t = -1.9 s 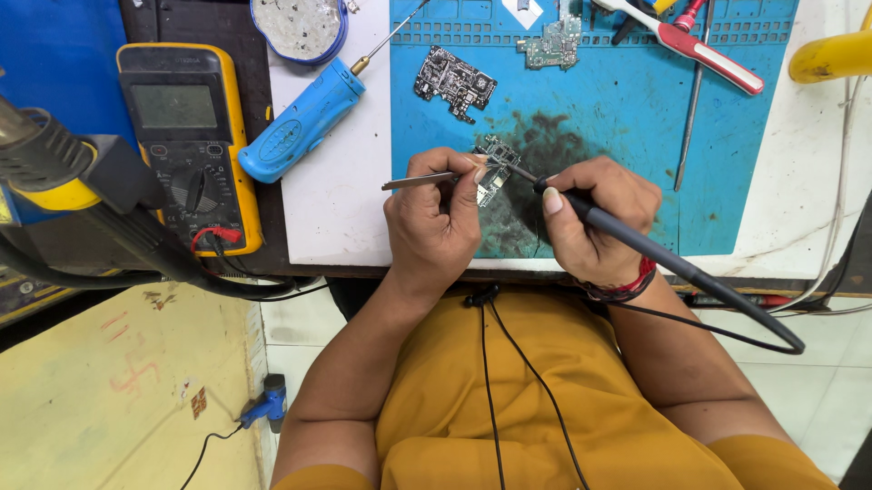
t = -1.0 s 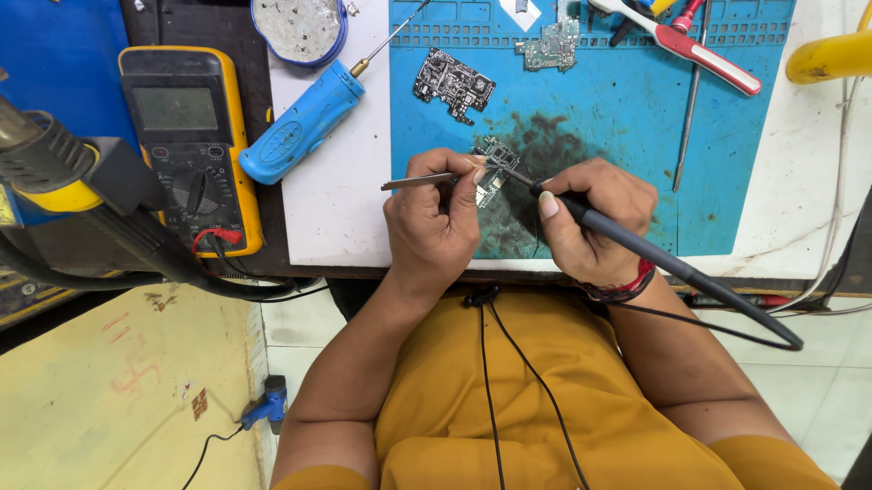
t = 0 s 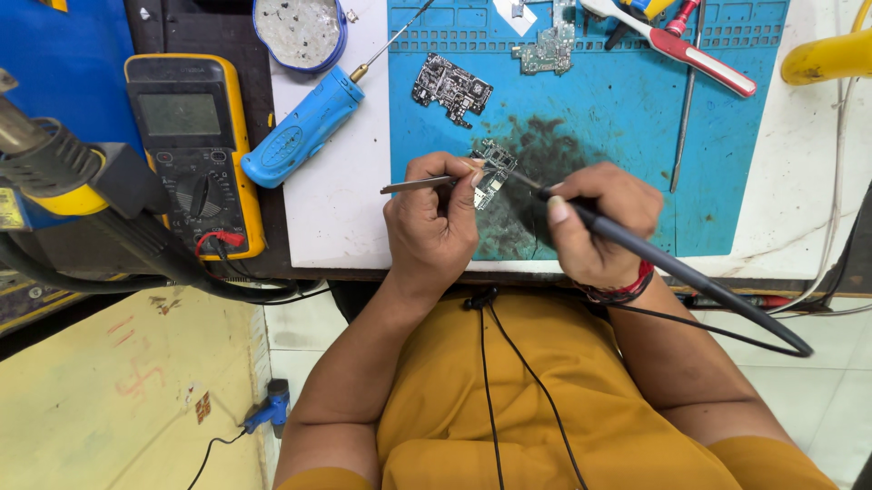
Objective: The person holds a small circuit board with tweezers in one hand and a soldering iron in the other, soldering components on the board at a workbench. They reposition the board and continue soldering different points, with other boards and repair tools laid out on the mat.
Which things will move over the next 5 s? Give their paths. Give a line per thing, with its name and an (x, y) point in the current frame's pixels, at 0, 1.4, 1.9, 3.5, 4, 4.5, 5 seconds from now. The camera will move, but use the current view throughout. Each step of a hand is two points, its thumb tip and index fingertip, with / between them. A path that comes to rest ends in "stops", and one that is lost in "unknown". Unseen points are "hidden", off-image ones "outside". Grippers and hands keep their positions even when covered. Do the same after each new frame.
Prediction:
dark grey soldering iron: (647, 252) (624, 264) (623, 263) (621, 261) (618, 264) (608, 233) (636, 257)
metal tweezers: (433, 182) (436, 203) stops
left hand: (475, 173)/(461, 166) (476, 191)/(463, 185) stops
right hand: (557, 196)/(563, 193) (543, 206)/(556, 203) (544, 205)/(555, 202) (539, 208)/(553, 200) (537, 208)/(551, 200) (554, 190)/(578, 171) (557, 198)/(567, 199)

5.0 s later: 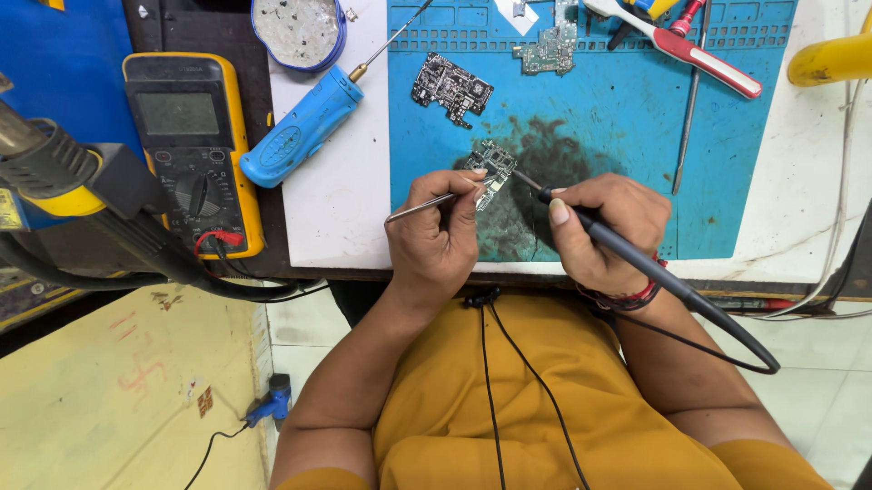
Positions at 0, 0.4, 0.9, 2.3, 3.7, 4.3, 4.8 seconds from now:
dark grey soldering iron: (638, 259) (636, 259) (636, 256) (629, 257) (629, 259) (556, 213) (532, 218)
metal tweezers: (435, 201) (435, 200) (436, 198) (445, 191) (442, 190) (406, 187) (379, 163)
left hand: (477, 188)/(465, 180) (478, 187)/(465, 179) (479, 185)/(466, 179) (486, 179)/(476, 172) (484, 178)/(471, 172) (448, 174)/(426, 162) (417, 155)/(393, 141)
right hand: (558, 199)/(568, 199) (558, 198)/(569, 201) (562, 195)/(570, 196) (555, 198)/(564, 201) (556, 199)/(566, 200) (500, 201)/(533, 147) (502, 209)/(506, 150)

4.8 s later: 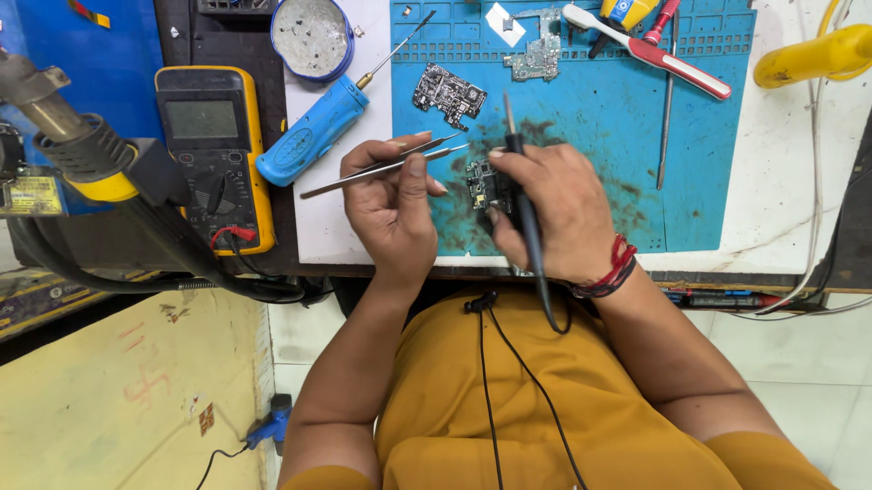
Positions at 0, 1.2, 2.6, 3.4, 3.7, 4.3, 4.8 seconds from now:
dark grey soldering iron: (527, 218) (630, 240) (628, 241) (627, 241) (629, 242) stops
metal tweezers: (383, 169) (433, 177) stops
left hand: (418, 161)/(396, 149) (475, 170)/(461, 163) stops
right hand: (499, 211)/(501, 154) (550, 189)/(559, 189) stops

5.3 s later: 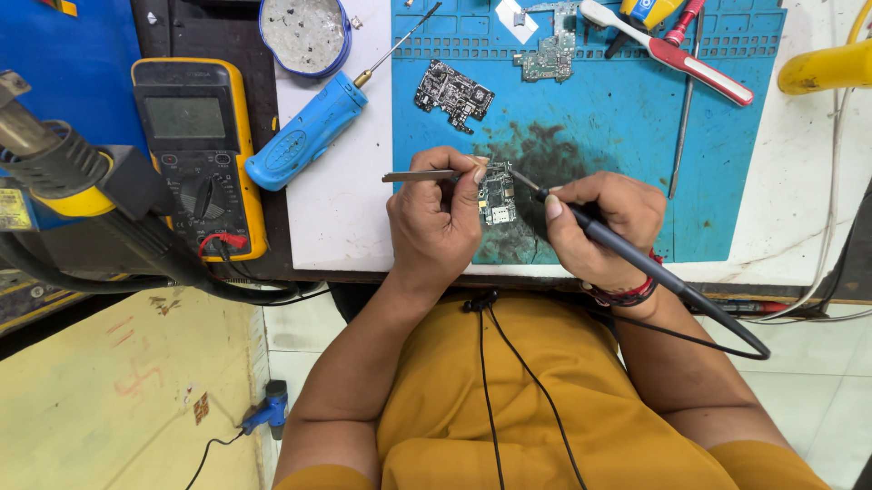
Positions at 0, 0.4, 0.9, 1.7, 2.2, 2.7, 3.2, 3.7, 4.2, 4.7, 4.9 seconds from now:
right hand: (555, 196)/(564, 195) (555, 196)/(563, 196) (563, 180)/(582, 172) (557, 193)/(565, 200) stops

